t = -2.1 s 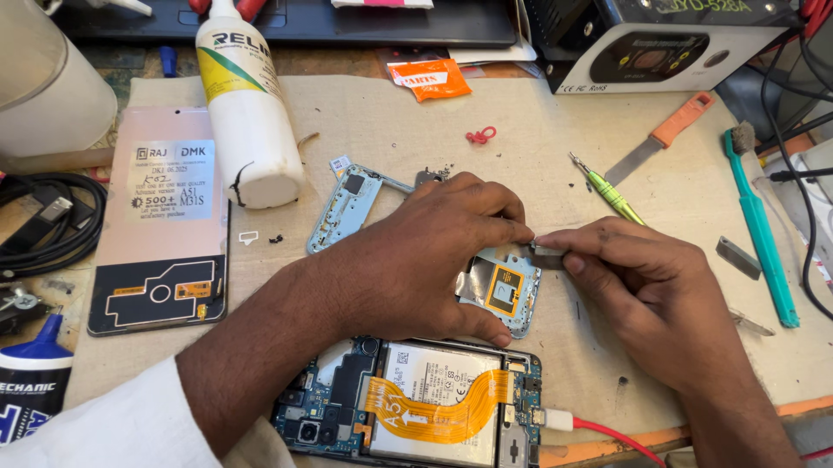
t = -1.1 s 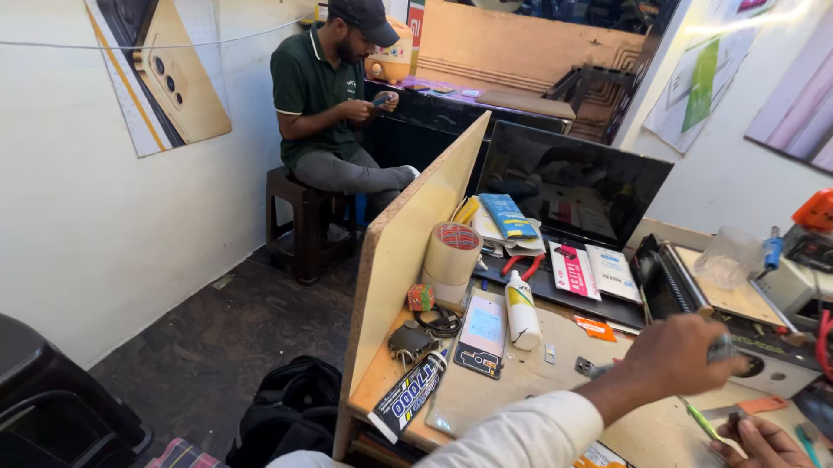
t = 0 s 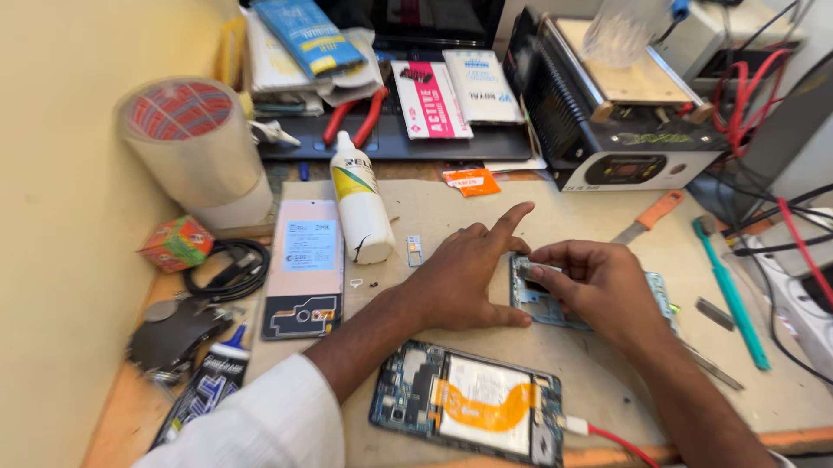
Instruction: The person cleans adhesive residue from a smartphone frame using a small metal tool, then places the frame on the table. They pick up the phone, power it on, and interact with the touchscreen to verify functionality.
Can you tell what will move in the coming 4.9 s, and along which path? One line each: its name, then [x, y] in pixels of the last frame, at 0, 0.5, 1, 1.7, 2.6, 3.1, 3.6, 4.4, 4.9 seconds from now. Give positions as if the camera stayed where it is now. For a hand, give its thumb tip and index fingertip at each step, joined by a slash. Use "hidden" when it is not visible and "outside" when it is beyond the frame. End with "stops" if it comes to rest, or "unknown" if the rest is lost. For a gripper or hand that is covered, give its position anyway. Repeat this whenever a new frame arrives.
light blue phone frame: [588, 294] [542, 278] [547, 281] [550, 285] [552, 290] [554, 298] [553, 302] [547, 302] [546, 306]
small metal scraper blade: [527, 269] [511, 266] [512, 274] [510, 275] [504, 277] [501, 286] [500, 289] [490, 306] [488, 297]
left hand: [530, 328]/[536, 197] [510, 323]/[501, 188] [507, 324]/[497, 195] [505, 325]/[495, 202] [500, 331]/[491, 210] [497, 338]/[493, 233] [498, 346]/[494, 238] [492, 346]/[488, 233] [484, 351]/[481, 240]
right hand: [536, 274]/[530, 258] [522, 278]/[516, 268] [520, 282]/[515, 272] [520, 282]/[513, 271] [513, 292]/[508, 281] [508, 298]/[503, 285] [507, 300]/[501, 287] [496, 311]/[489, 302] [495, 313]/[490, 302]

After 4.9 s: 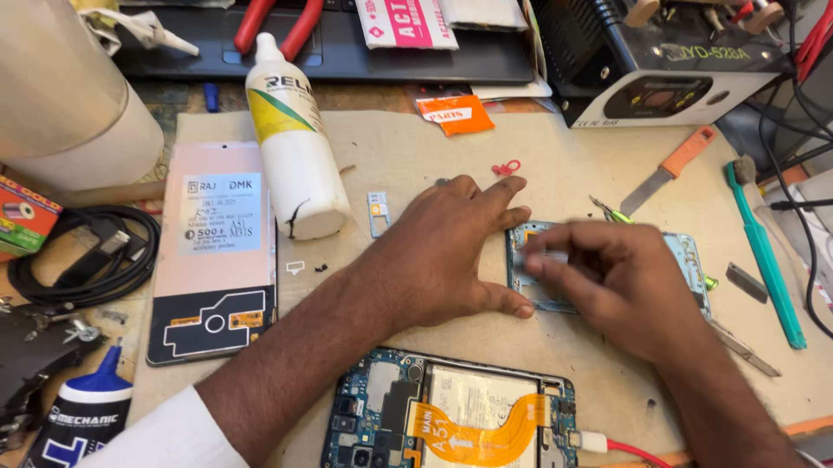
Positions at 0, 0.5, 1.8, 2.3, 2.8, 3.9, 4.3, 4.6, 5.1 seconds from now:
light blue phone frame: [607, 272] [606, 274] [596, 277] [597, 275] [601, 282] [603, 283] [608, 285] [600, 292] [609, 295]
small metal scraper blade: [523, 257] [525, 257] [517, 236] [517, 234] [516, 242] [521, 270] [519, 271] [581, 218] [700, 228]
left hand: [527, 325]/[518, 188] [525, 329]/[515, 189] [525, 332]/[512, 158] [524, 326]/[500, 136] [524, 333]/[498, 139] [516, 337]/[505, 194] [523, 342]/[511, 214] [531, 263]/[529, 220] [527, 258]/[532, 212]
right hand: [533, 276]/[524, 263] [539, 273]/[531, 256] [536, 243]/[526, 228] [536, 246]/[526, 232] [532, 250]/[524, 236] [539, 284]/[528, 278] [539, 271]/[529, 263] [600, 215]/[586, 210] [711, 220]/[697, 213]

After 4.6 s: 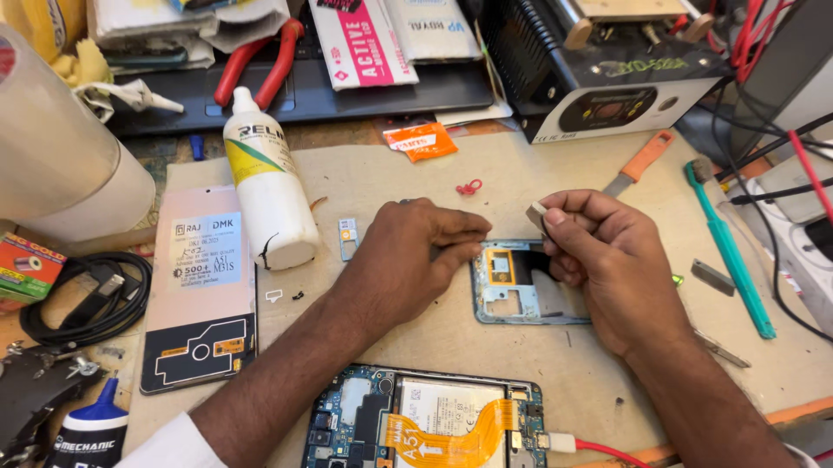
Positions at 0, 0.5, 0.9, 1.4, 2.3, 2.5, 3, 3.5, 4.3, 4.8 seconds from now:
light blue phone frame: [557, 282] [564, 283] [525, 267] [477, 241] [479, 242] [480, 243] [484, 248] [497, 257] [510, 299] [512, 300]
small metal scraper blade: [538, 217] [627, 215] [673, 298] [573, 256] [568, 257] [566, 259] [563, 255] hidden hidden hidden
left hand: [492, 260]/[492, 223] [488, 256]/[491, 215] [472, 324]/[470, 222] [522, 300]/[548, 247] [519, 300]/[544, 247] [522, 302]/[547, 249] [532, 305]/[556, 251] [572, 287]/[565, 268] [586, 331]/[561, 318] [591, 275]/[579, 249]
right hand: [553, 213]/[542, 210] [638, 208]/[628, 204] [698, 306]/[689, 286] [583, 257]/[581, 236] [581, 258]/[573, 244] [583, 260]/[573, 245] [589, 257]/[578, 241] [615, 244]/[622, 208] [631, 315]/[618, 281] [626, 310]/[607, 274]

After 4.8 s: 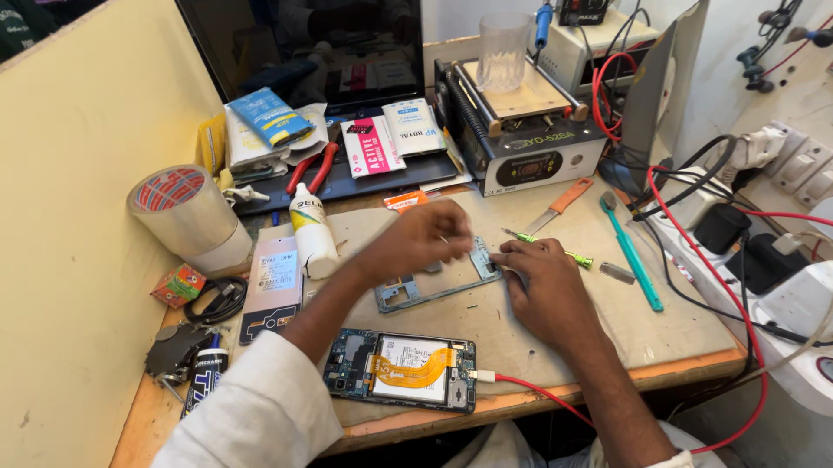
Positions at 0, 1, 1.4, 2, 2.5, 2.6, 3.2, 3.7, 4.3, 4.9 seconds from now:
light blue phone frame: [437, 276] [434, 272] [420, 278] [441, 271] [430, 265] stops
metal tweezers: hidden hidden [566, 309] [437, 291] [399, 286] stops
left hand: [467, 250]/[465, 239] [383, 308]/[382, 305] [380, 323]/[380, 259] [392, 312]/[401, 255] [385, 302]/[394, 244] [385, 302]/[393, 246] [384, 304]/[393, 253] [385, 308]/[392, 254] stops
right hand: [508, 277]/[494, 256] [484, 290]/[469, 277] [557, 289]/[567, 275] [454, 302]/[438, 288] [419, 294]/[410, 284] [424, 294]/[415, 284] [418, 294]/[407, 285] [426, 300]/[416, 290] [421, 300]/[411, 289] [421, 305]/[410, 291]

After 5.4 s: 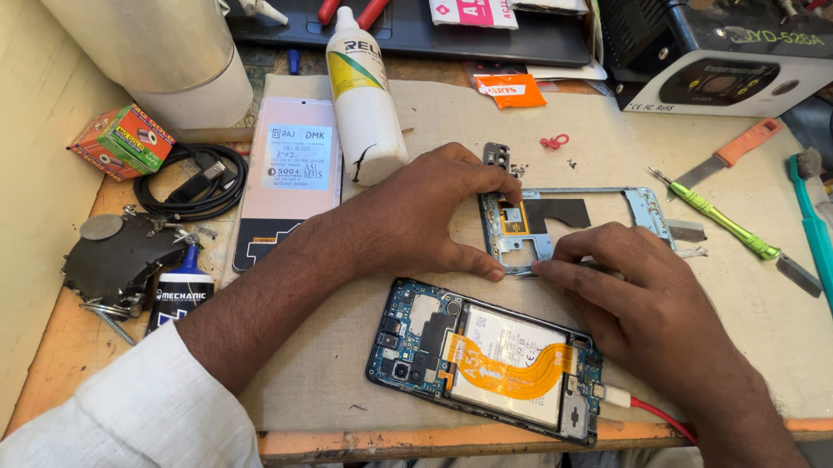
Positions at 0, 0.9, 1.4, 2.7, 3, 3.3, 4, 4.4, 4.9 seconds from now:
light blue phone frame: [578, 230] [579, 234] [582, 244] [597, 312] stops
opened smartphone with printed screen film: [484, 363] [484, 363] [484, 363] [491, 404] [534, 375] [593, 432] outside outside outside
metal tweezers: [605, 261] [626, 260] [727, 268] outside outside outside outside [799, 354] outside
left hand: [499, 288]/[513, 197] [496, 289]/[515, 200] [516, 299]/[516, 226] outside outside outside outside outside outside
right hand: [565, 294]/[540, 266] [550, 280]/[542, 260] [662, 254]/[662, 231] outside outside outside outside [738, 328]/[752, 300] outside

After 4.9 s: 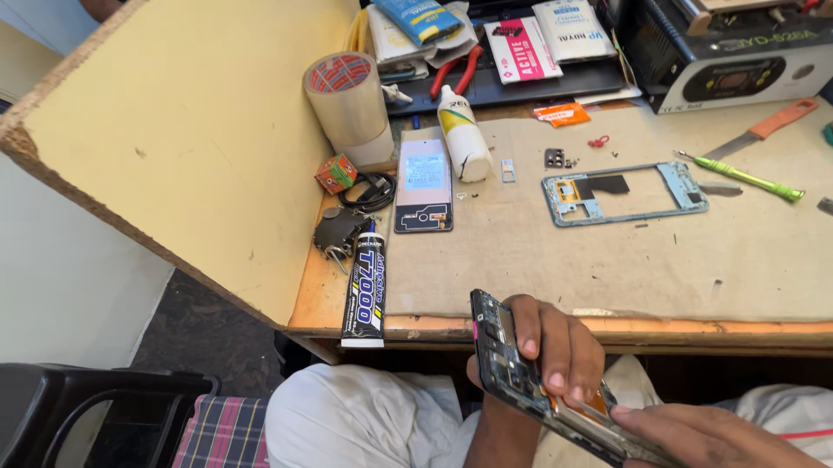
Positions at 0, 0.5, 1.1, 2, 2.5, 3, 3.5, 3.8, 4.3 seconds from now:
opened smartphone with printed screen film: [553, 390] [525, 448] [513, 447] [549, 292] [572, 274] [592, 259] [595, 274] [581, 270] [583, 279]
metal tweezers: [609, 426] hidden hidden [665, 230] [698, 233] stops
left hand: [487, 359]/[526, 352] [445, 406]/[513, 434] [450, 399]/[508, 437] [527, 267]/[519, 249] [552, 235]/[556, 219] [523, 228]/[630, 201] [525, 242]/[643, 225] [510, 242]/[630, 227] [506, 248]/[615, 225]
right hand: [626, 445]/[604, 386] [567, 451]/[576, 462] [606, 454]/[611, 432] [664, 239]/[663, 215] [610, 359]/[603, 294] [672, 302]/[628, 299] [602, 366]/[631, 285] [634, 331]/[683, 271] [605, 345]/[659, 269]

